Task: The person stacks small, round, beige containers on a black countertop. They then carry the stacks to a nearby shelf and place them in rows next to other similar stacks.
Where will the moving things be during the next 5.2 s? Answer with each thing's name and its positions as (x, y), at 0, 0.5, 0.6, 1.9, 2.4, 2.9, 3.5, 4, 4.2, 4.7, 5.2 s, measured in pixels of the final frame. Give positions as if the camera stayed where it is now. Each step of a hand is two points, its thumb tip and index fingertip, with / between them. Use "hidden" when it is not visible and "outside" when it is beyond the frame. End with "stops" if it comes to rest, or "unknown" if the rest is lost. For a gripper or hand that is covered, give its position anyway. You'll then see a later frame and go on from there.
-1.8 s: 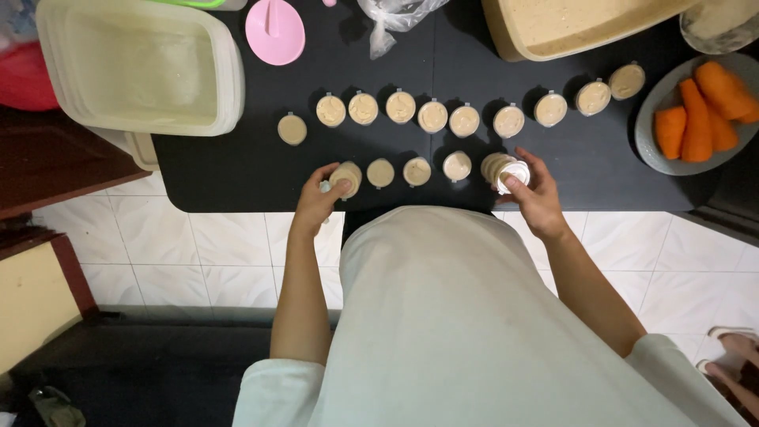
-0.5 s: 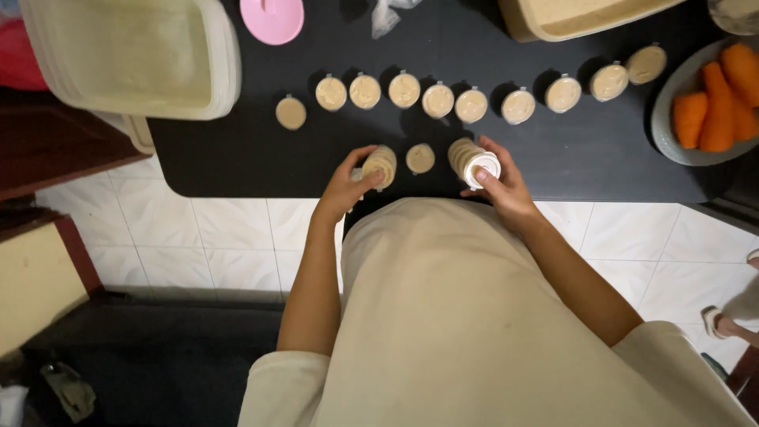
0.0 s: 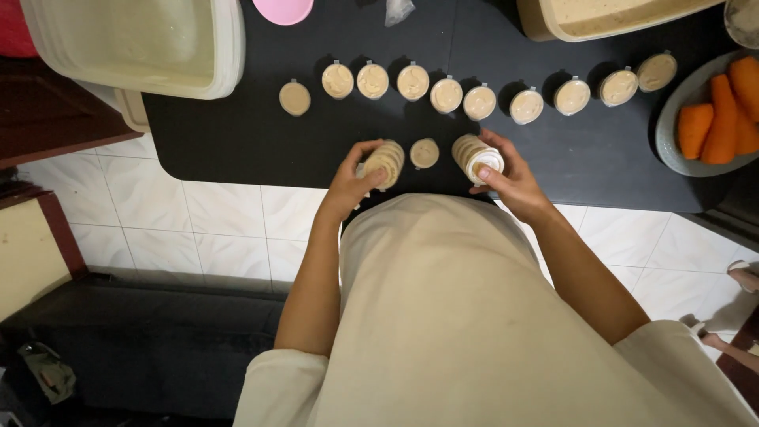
stack of beige lidded cups: (383, 165) (424, 164) (426, 165) (268, 304) (183, 350) outside outside outside outside outside outside
stack of beige lidded cups: (478, 159) (480, 161) (480, 160) (229, 302) (19, 374) outside outside outside outside outside outside
crumpled white tissue: (359, 171) (401, 165) (403, 164) hidden (198, 367) outside hidden hidden hidden hidden hidden
left hand: (389, 174)/(382, 143) (434, 179)/(429, 144) (438, 177)/(431, 142) (258, 315)/(254, 287) (176, 374)/(185, 350) outside outside outside outside outside outside
right hand: (480, 170)/(486, 132) (479, 171)/(483, 134) (478, 171)/(484, 134) (269, 276)/(262, 245) (58, 331)/(81, 312) outside outside outside outside outside outside

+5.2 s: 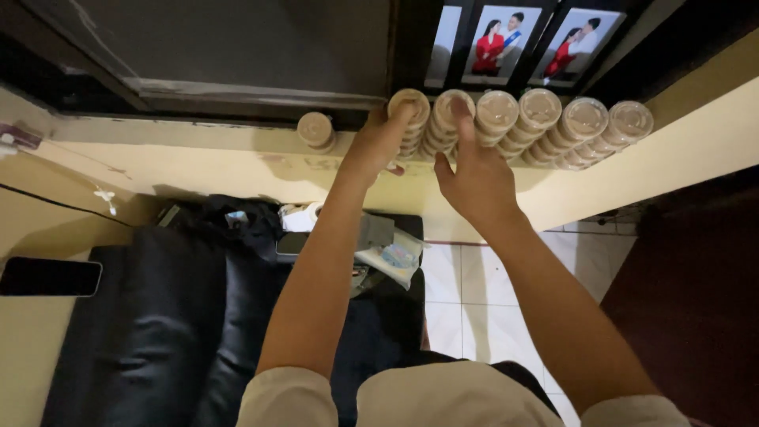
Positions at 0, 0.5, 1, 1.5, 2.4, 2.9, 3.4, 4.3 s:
stack of beige lidded cups: (448, 121) (443, 122) (437, 124) (441, 125) (546, 137) hidden hidden hidden
left hand: (424, 102)/(394, 113) (373, 129)/(368, 129) (419, 259)/(418, 254) (390, 286)/(391, 287) (480, 335)/(478, 339) outside outside outside
right hand: (440, 160)/(458, 100) (445, 154)/(441, 94) (449, 146)/(450, 108) (461, 146)/(451, 110) outside outside outside outside

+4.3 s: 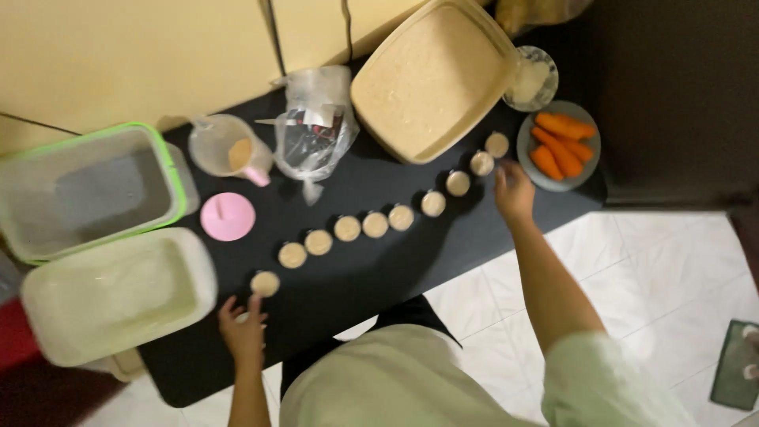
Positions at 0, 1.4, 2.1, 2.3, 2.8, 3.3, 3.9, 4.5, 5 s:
stack of beige lidded cups: (264, 283) (270, 282) (276, 273) (298, 250) (297, 253) (299, 250) (314, 266) (320, 267) (320, 267)
stack of beige lidded cups: (497, 145) (489, 164) (493, 159) (500, 163) (490, 177) (467, 169) stops
crumpled white tissue: hidden (264, 309) (270, 298) (290, 277) (289, 277) (291, 274) (305, 293) (313, 294) (312, 294)
left hand: (257, 296)/(233, 298) (272, 290)/(255, 292) (278, 279)/(265, 275) (299, 257)/(289, 256) (302, 257)/(281, 253) (304, 254)/(287, 249) (319, 272)/(301, 266) (325, 274)/(309, 268) (327, 273)/(308, 267)
right hand: (500, 169)/(501, 164) (497, 158)/(503, 165) (494, 154)/(502, 152) (501, 158)/(509, 158) (491, 179)/(496, 169) (470, 177)/(457, 161) (471, 174)/(459, 160) (468, 171)/(457, 159) (466, 169)/(462, 158)

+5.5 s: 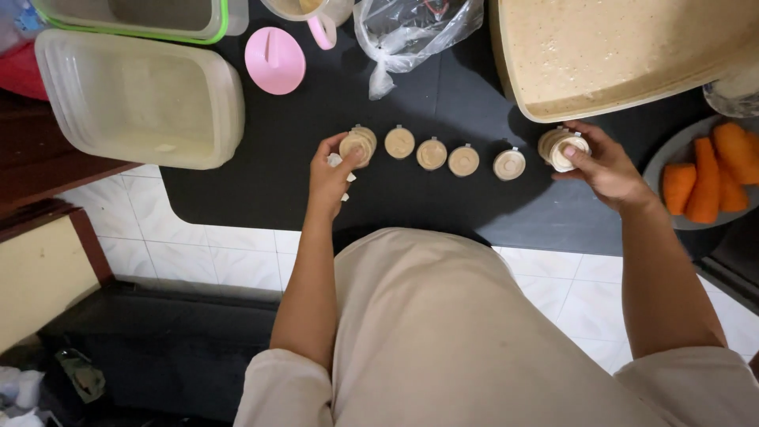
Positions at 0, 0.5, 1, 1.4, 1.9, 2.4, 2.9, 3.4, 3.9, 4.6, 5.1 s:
stack of beige lidded cups: (357, 147) (358, 148) (360, 151) (371, 160) (395, 150) (397, 151) (400, 150) (410, 167) (428, 165) (444, 164) (348, 262)
stack of beige lidded cups: (563, 148) (557, 162) (521, 172) (517, 173) (517, 173) (511, 177) (472, 172) (472, 170) (471, 172) (480, 172) (397, 258)
crumpled white tissue: (337, 163) (338, 161) (341, 161) (352, 172) (374, 162) (373, 162) (381, 163) (389, 175) (407, 174) hidden hidden
left hand: (360, 151)/(349, 136) (365, 153)/(346, 135) (367, 152)/(352, 134) (378, 167)/(364, 140) (404, 160)/(389, 134) (407, 161)/(389, 132) (411, 160)/(397, 126) (419, 180)/(409, 143) (441, 181)/(430, 144) (450, 173)/(446, 135) (339, 279)/(335, 241)
right hand: (566, 147)/(564, 125) (566, 167)/(571, 137) (530, 176)/(541, 148) (524, 176)/(536, 149) (529, 176)/(533, 148) (517, 184)/(523, 150) (478, 183)/(486, 148) (476, 180)/(485, 146) (471, 180)/(480, 147) (482, 175)/(476, 146) (414, 271)/(395, 234)

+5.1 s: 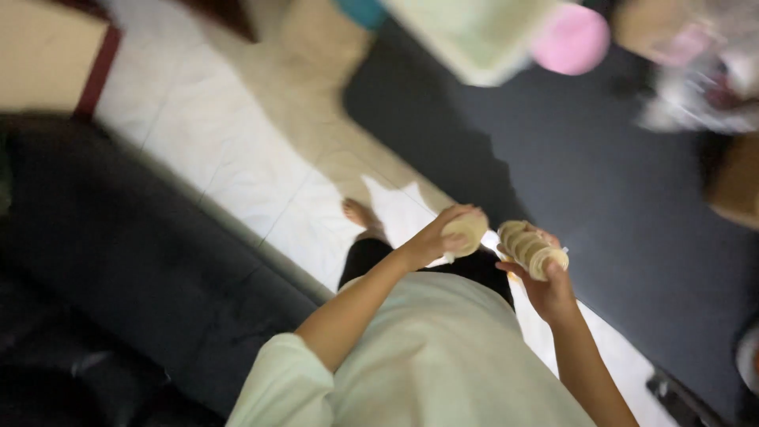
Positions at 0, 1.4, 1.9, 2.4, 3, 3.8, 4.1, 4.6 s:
stack of beige lidded cups: (464, 232) outside outside outside stops
stack of beige lidded cups: (531, 249) outside outside outside outside outside outside outside
left hand: (462, 240)/(468, 207) outside outside outside outside outside outside outside
right hand: (553, 265)/(533, 230) outside outside outside outside outside outside outside

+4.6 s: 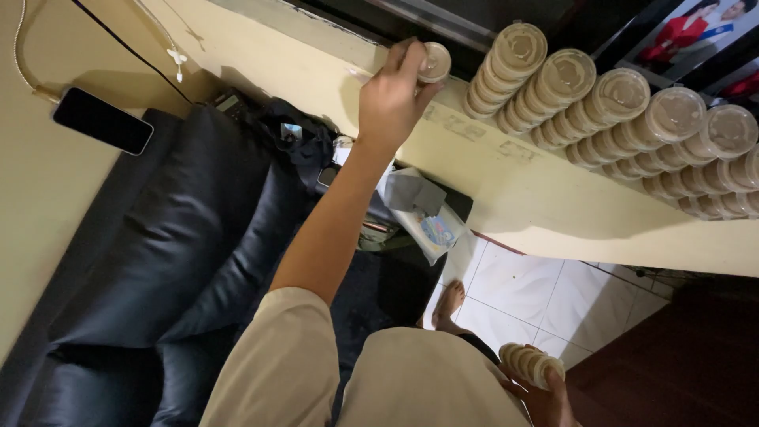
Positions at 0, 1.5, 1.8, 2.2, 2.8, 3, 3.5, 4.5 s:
stack of beige lidded cups: (530, 365) (454, 151) (425, 69) (433, 41) (448, 33) (438, 38) (434, 41) (452, 47)
short stack of beige cups: (432, 63) (393, 46) stops
left hand: (440, 83)/(418, 65) (419, 147)/(422, 125) (417, 111)/(404, 73) (428, 92)/(410, 65) (433, 88)/(416, 61) (432, 91)/(413, 62) (435, 92)/(412, 62) (444, 99)/(420, 68)
right hand: (547, 367)/(524, 349) (458, 160)/(451, 143) (427, 54)/(421, 59) (438, 10)/(422, 29) (468, 85)/(455, 71) (447, 16)/(455, 14) (465, 39)/(457, 37) (527, 275)/(526, 267)

